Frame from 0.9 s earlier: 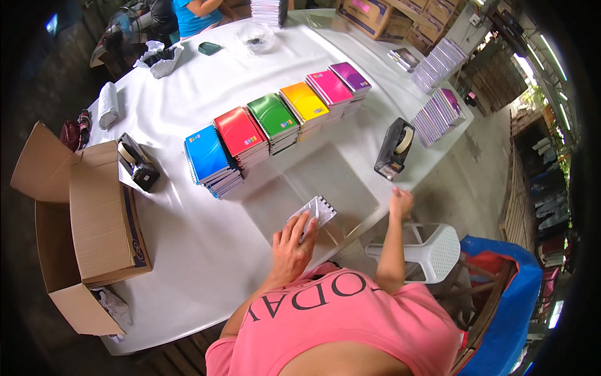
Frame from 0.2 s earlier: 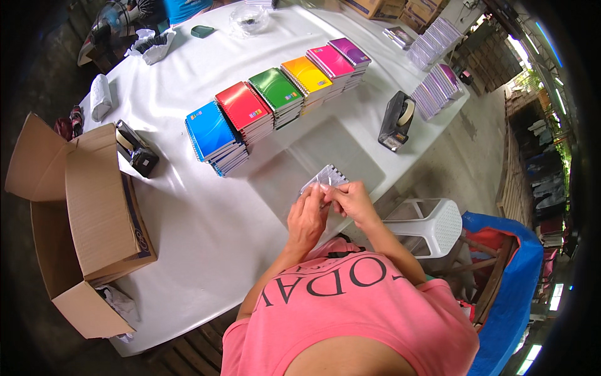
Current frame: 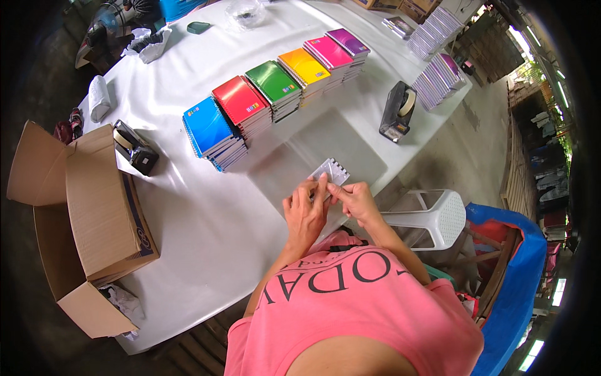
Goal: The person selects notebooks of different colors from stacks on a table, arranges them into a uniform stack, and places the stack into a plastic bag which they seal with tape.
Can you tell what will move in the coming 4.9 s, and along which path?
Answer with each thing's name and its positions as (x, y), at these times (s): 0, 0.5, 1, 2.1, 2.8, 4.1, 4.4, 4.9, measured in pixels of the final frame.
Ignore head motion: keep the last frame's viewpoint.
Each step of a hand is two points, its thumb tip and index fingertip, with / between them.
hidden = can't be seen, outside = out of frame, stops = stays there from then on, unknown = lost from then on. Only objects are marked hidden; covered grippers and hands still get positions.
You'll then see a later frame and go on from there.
plastic-wrapped notebook pack with purple cover: (328, 177) (349, 166) (470, 67) (455, 63) stops
blue spiral notebooks: (208, 124) (208, 124) (208, 124) (208, 124) (204, 121) (247, 190) (266, 205) (301, 211)
red spiral notebooks: (240, 99) (240, 99) (240, 99) (240, 99) (240, 99) (242, 101) (247, 105) (318, 176)
left hand: (327, 203)/(322, 179) (366, 207)/(399, 198) (382, 151)/(381, 130) (214, 208)/(195, 185) (184, 176)/(191, 162) (269, 218)/(244, 190) (276, 218)/(249, 200) (267, 183)/(287, 162)
right hand: (330, 187)/(334, 204) (392, 164)/(371, 145) (490, 76)/(481, 59) (280, 180)/(258, 146) (217, 139)/(210, 124) (257, 104)/(246, 96) (268, 112)/(251, 109) (315, 159)/(319, 159)

